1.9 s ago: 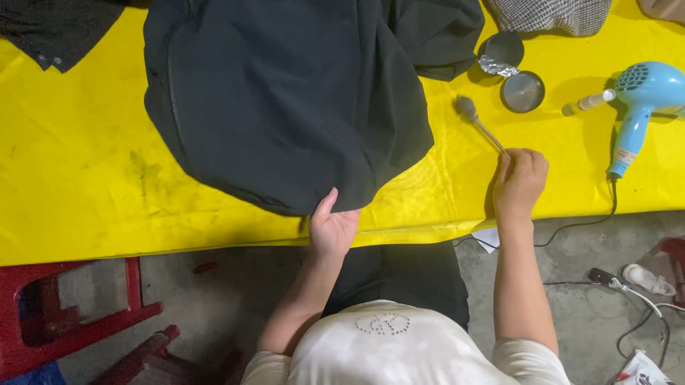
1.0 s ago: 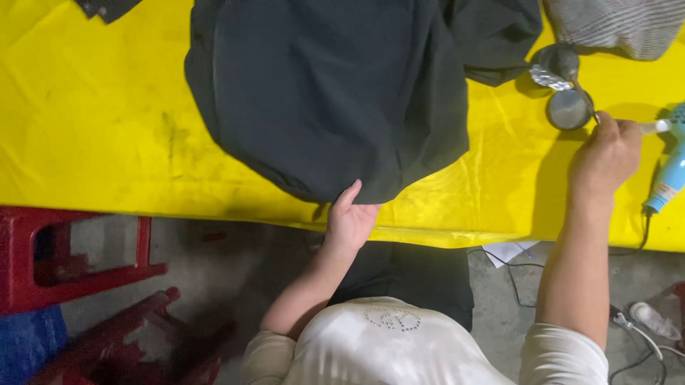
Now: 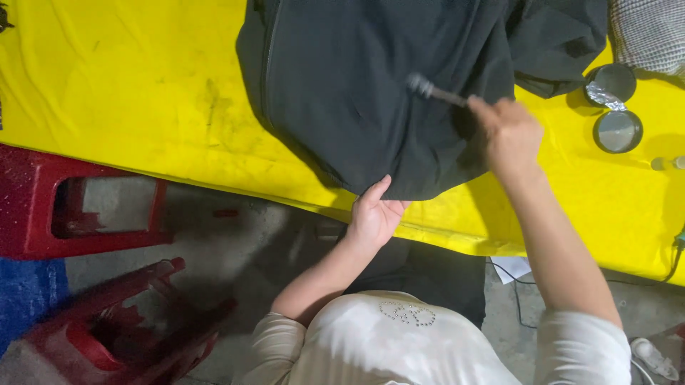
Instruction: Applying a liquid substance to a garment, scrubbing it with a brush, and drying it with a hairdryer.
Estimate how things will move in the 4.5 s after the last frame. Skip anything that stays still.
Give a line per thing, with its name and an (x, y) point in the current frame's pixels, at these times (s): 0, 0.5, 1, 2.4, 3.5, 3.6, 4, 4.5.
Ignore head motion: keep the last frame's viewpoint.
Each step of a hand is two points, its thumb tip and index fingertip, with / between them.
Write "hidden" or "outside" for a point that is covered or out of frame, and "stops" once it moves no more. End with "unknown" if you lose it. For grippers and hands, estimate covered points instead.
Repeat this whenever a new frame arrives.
stick brush with gray swab head: (446, 96) (481, 51) (478, 103) (442, 177) (495, 52) (486, 57) (468, 110) (507, 64)
dark zippered jacket: (380, 91) (378, 86) (385, 85) (378, 105) (384, 89) (383, 91) (382, 91) (388, 86)
left hand: (386, 171)/(391, 155) (392, 173)/(398, 156) (401, 171)/(413, 161) (376, 169)/(407, 159) (387, 171)/(414, 161) stops
right hand: (485, 108)/(473, 105) (511, 85)/(503, 59) (511, 116)/(505, 105) (492, 184)/(475, 173) (520, 86)/(515, 64) (516, 94)/(508, 73) (504, 130)/(489, 115) (527, 106)/(521, 85)

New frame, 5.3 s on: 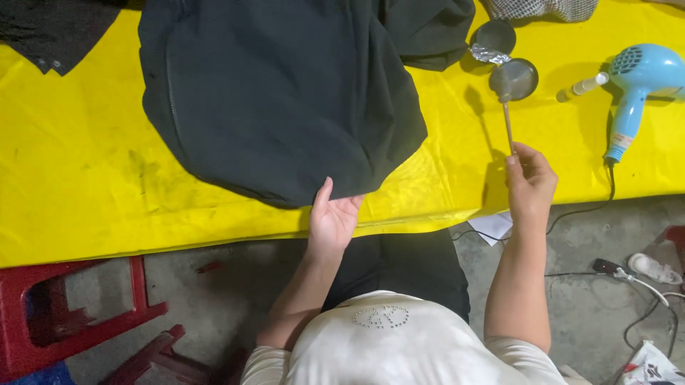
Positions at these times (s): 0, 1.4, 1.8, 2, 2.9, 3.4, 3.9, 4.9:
stick brush with gray swab head: (506, 115) (488, 110) (512, 113) (548, 79) (524, 57) (525, 55) (540, 49) (484, 107)
dark zippered jacket: (285, 96) (292, 91) (292, 87) (291, 86) (290, 80) (287, 83) (281, 97) (287, 95)
left hand: (328, 178)/(350, 162) (339, 175)/(356, 178) (342, 176)/(358, 176) (340, 173)/(356, 174) (340, 168)/(365, 168) (335, 169)/(351, 160) (331, 178)/(337, 161) (333, 180)/(346, 169)
right hand: (510, 158)/(514, 145) (506, 136)/(504, 132) (528, 147)/(526, 144) (562, 115)/(558, 114) (545, 84)/(547, 79) (545, 86)/(547, 80) (556, 91)/(554, 87) (503, 137)/(502, 128)

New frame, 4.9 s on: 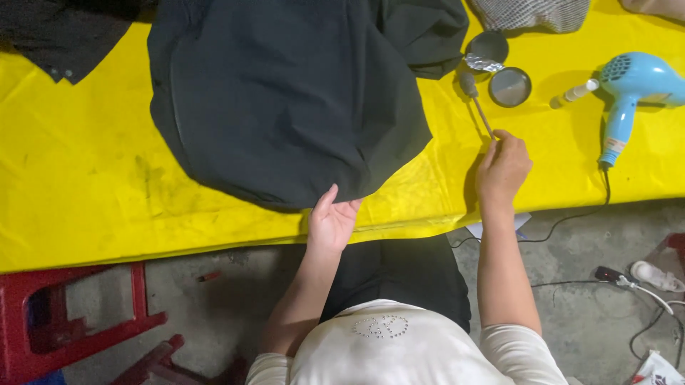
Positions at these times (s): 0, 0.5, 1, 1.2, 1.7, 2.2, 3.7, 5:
stick brush with gray swab head: (479, 111) (478, 113) (478, 127) (478, 127) (478, 127) (478, 127) (478, 127) (475, 119)
small clear spray bottle: (575, 93) (575, 93) (582, 90) (529, 93) (350, 14) (321, 32) (548, 74) (570, 104)
dark zippered jacket: (290, 98) (297, 85) (290, 90) (285, 100) (272, 113) (272, 116) (281, 113) (285, 102)
left hand: (334, 179)/(347, 169) (344, 174)/(357, 175) (338, 169)/(359, 165) (322, 169)/(333, 153) (317, 181)/(322, 166) (317, 181)/(325, 168) (308, 184)/(335, 168) (315, 176)/(334, 155)
right hand: (499, 141)/(497, 132) (494, 138)/(497, 132) (575, 87)/(585, 80) (517, 92)/(524, 79) (332, 20)/outside (342, 42)/(319, 38) (537, 62)/(560, 49) (484, 148)/(488, 147)

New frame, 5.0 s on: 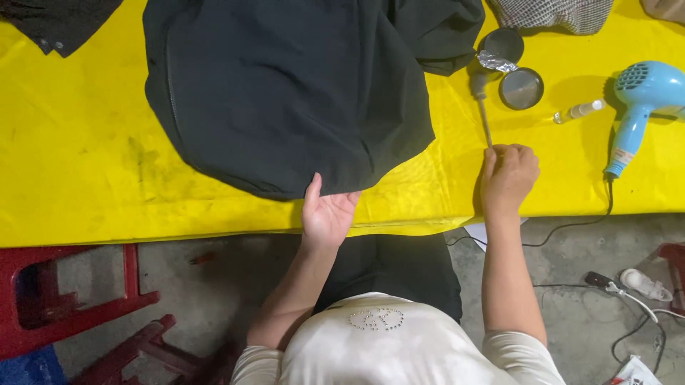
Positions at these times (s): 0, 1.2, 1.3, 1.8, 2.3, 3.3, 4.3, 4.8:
stick brush with gray swab head: (485, 120) (527, 72) (531, 65) (504, 84) (341, 119) (349, 101) (361, 30) (384, 47)
dark zippered jacket: (289, 92) (290, 86) (289, 86) (285, 101) stops
left hand: (317, 172)/(337, 151) (316, 169)/(345, 153) (314, 170)/(341, 155) (318, 174)/(336, 162) (310, 178)/(324, 175) (317, 179)/(327, 169) (317, 178)/(336, 179) (317, 178)/(336, 177)
right hand: (491, 150)/(496, 150) (551, 99)/(549, 88) (552, 100)/(554, 85) (530, 116)/(527, 106) (386, 128)/(393, 134) (404, 115)/(383, 93) (409, 48)/(396, 29) (435, 62)/(425, 47)

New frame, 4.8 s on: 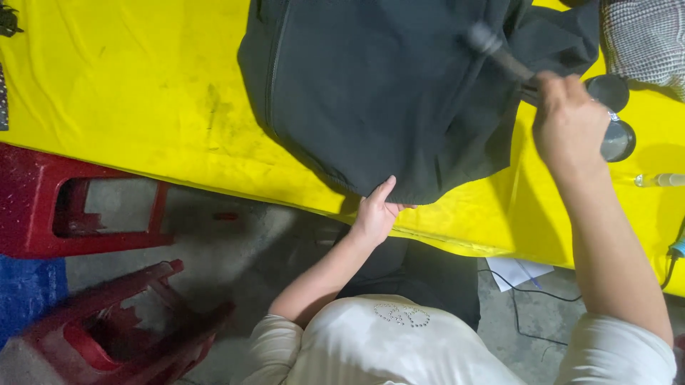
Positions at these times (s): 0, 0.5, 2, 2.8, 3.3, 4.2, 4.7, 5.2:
stick brush with gray swab head: (511, 64) (435, 127) (470, 128) (442, 156) (612, 169) (656, 146) (646, 130) (639, 123)
dark zippered jacket: (381, 93) (382, 97) (386, 107) (390, 104) (392, 90) (398, 77) stops
left hand: (392, 174)/(409, 178) (392, 179)/(410, 182) (386, 183)/(417, 188) (390, 181)/(412, 183) (396, 182)/(419, 177) (408, 169)/(434, 181) (408, 168)/(433, 181) (406, 171)/(427, 177)
right hand: (550, 92)/(544, 75) (474, 124)/(473, 134) (505, 157)/(496, 158) (473, 177)/(464, 171) (593, 210)/(597, 195) (651, 191)/(659, 176) (644, 172)/(654, 156) (647, 172)/(651, 147)

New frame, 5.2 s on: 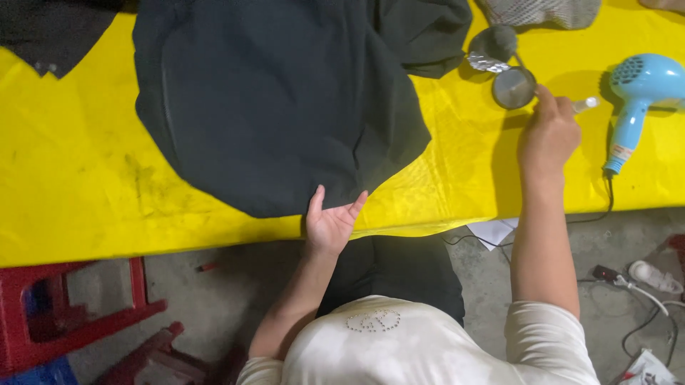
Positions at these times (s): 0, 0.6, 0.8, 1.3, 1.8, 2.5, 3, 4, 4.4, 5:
stick brush with gray swab head: (522, 68) (410, 134) (354, 157) (355, 35) (366, 80) (346, 110) (358, 77) (350, 97) (358, 68) (358, 88)
dark zippered jacket: (283, 103) (280, 131) (278, 132) (268, 134) (272, 135) (276, 135) (271, 137) (274, 137) (271, 133) (266, 133)
left hand: (323, 184)/(351, 180) (325, 199)/(334, 188) (323, 203)/(339, 188) (318, 205)/(329, 189) (322, 203)/(335, 186) (309, 206)/(332, 200) (309, 202)/(330, 199) (313, 198)/(332, 197) stops
right hand: (545, 111)/(540, 87) (449, 155)/(440, 145) (397, 160)/(385, 158) (385, 39)/(389, 43) (404, 93)/(394, 84) (382, 117)/(385, 118) (388, 94)/(389, 93) (388, 112)/(380, 103) (383, 95)/(384, 90) (386, 99)/(392, 98)

